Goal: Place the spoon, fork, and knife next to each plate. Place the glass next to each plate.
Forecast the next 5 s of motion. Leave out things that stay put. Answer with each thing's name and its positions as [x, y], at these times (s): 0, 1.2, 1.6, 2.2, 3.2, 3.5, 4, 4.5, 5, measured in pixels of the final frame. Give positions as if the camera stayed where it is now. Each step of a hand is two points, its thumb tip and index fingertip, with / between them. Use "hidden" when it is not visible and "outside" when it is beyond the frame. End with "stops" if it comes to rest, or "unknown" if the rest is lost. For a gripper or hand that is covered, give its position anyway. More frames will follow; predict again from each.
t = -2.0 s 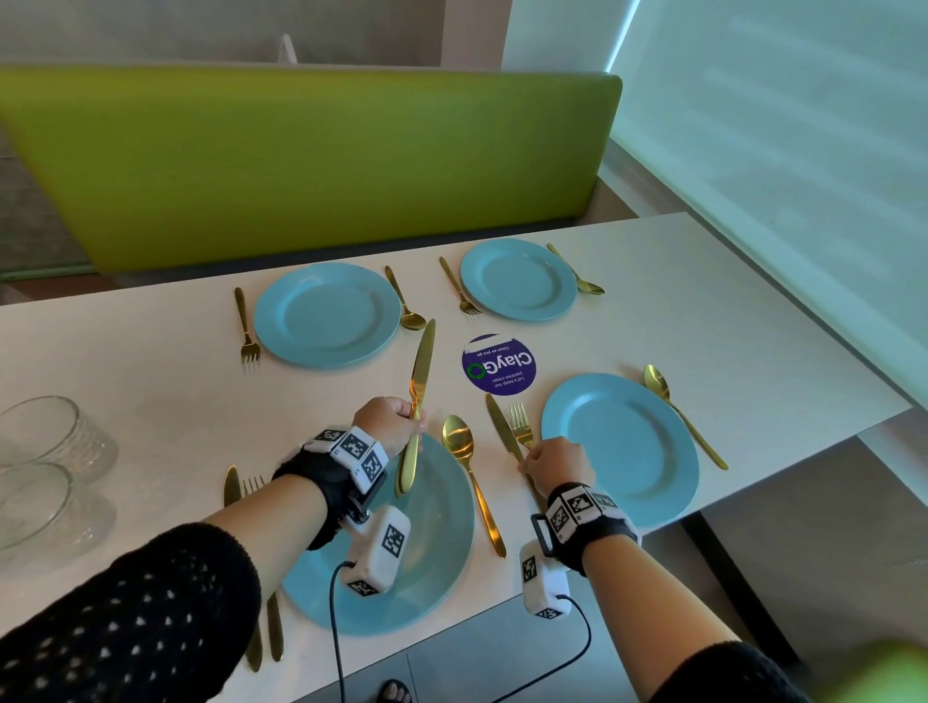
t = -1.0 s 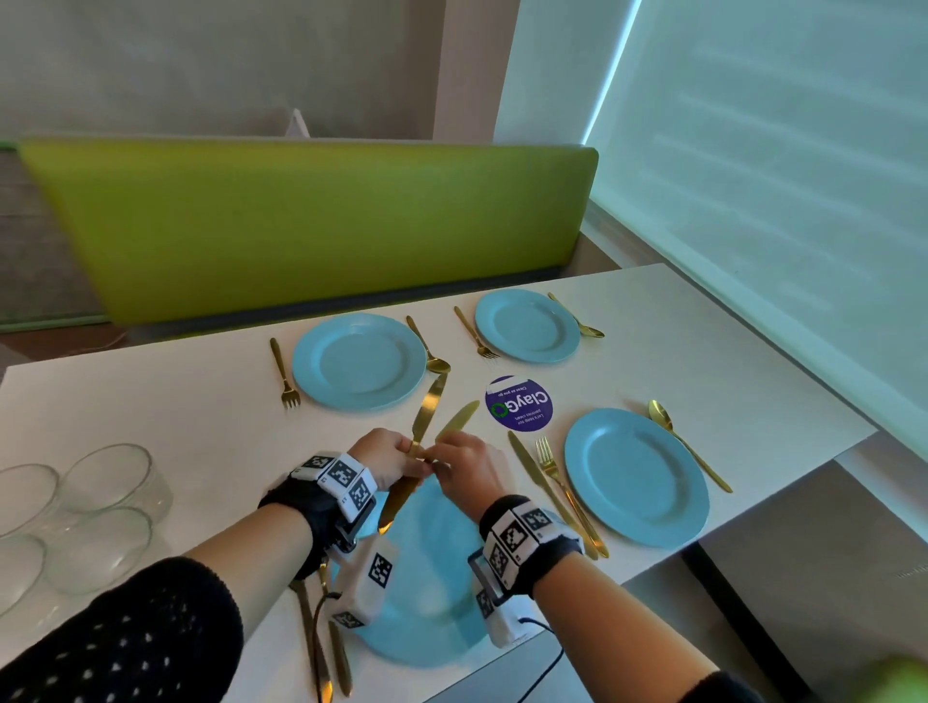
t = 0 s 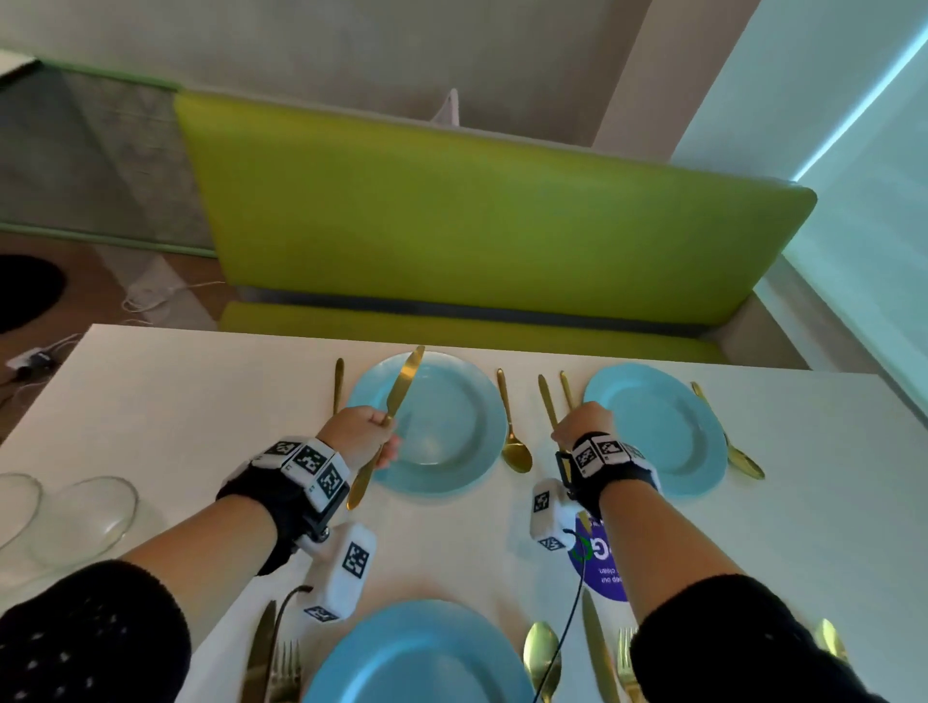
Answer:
gold knife: [552, 413] [556, 401] [563, 432] stops
gold knife: [387, 422] [393, 417] [390, 429] [232, 590] [284, 428] [308, 416] [317, 406] [319, 398] [318, 424]
left hand: [387, 428]/[396, 434] [393, 419]/[405, 422] [386, 432]/[397, 432] [234, 606]/[253, 515] [60, 393]/[52, 402] [113, 367]/[107, 371] [139, 359]/[135, 362] [142, 362]/[140, 364] [113, 377]/[106, 380]
right hand: [556, 433]/[570, 435] [573, 407]/[570, 415] [547, 393]/[547, 396] [236, 590]/[232, 576] [279, 434]/[300, 444] [311, 420]/[324, 423] [327, 409]/[332, 415] [330, 402]/[335, 408] [308, 406]/[325, 414]

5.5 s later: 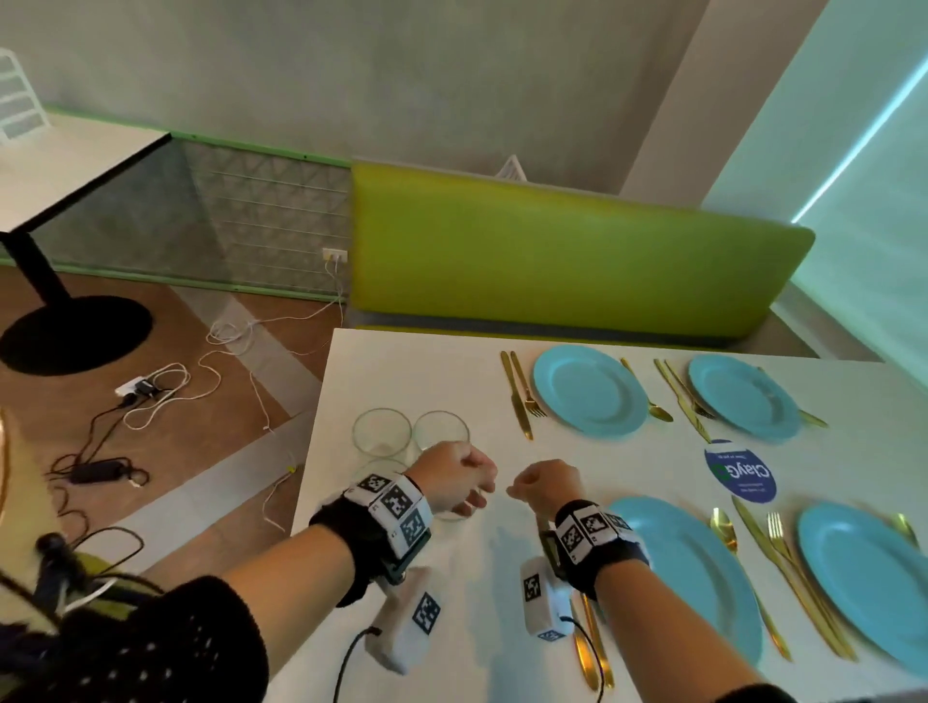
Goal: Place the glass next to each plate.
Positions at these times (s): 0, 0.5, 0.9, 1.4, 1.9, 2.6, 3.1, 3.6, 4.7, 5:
clear drinking glass: [381, 497] [381, 497] [384, 493] [422, 499] [620, 444] [758, 423] [760, 434] [764, 448] [767, 460] [767, 460]
clear drinking glass: [448, 489] [448, 489] [447, 496] [502, 490] [758, 472] [870, 468] [862, 467] stops
left hand: [494, 462]/[495, 469] [385, 540]/[332, 502] [408, 531]/[366, 472] [438, 540]/[407, 475] [633, 488]/[602, 424] [775, 458]/[735, 414] [777, 465]/[737, 426] [778, 479]/[738, 436] [695, 461]/[670, 444] [568, 509]/[561, 502]
right hand: [508, 487]/[515, 487] [444, 537]/[475, 484] [422, 536]/[464, 480] [473, 528]/[511, 485] [717, 491]/[761, 479] [833, 467]/[870, 486] [834, 467]/[873, 477] [832, 475]/[887, 484] [813, 480]/[849, 480] [626, 470]/[630, 459]

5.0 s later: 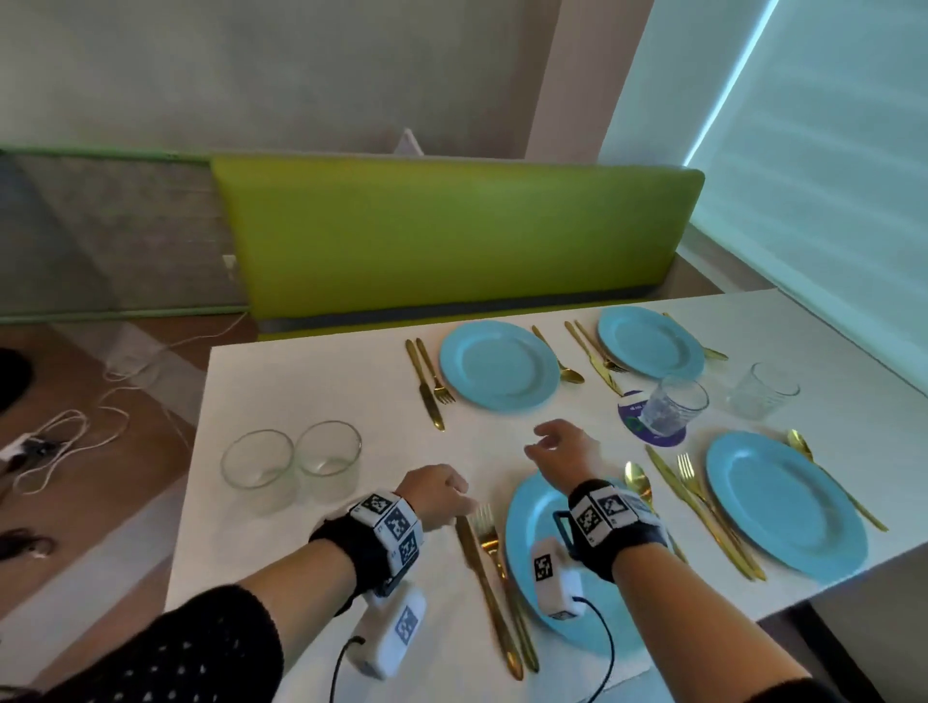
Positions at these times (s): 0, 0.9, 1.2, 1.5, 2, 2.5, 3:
clear drinking glass: [261, 470] [266, 466] [273, 464] [337, 435] [473, 410] [492, 412] [505, 426]
clear drinking glass: [329, 459] [333, 456] [344, 457] [443, 415] [607, 414] stops
left hand: [474, 501]/[465, 495] [301, 496]/[245, 460] [309, 492]/[261, 457] [365, 465]/[322, 429] [496, 444]/[455, 403] [513, 444]/[471, 405] [521, 460]/[485, 418]
right hand: [531, 447]/[535, 435] [320, 494]/[370, 430] [329, 494]/[363, 446] [422, 447]/[455, 413] [585, 434]/[622, 423] [589, 431]/[625, 422] [596, 442]/[638, 418]

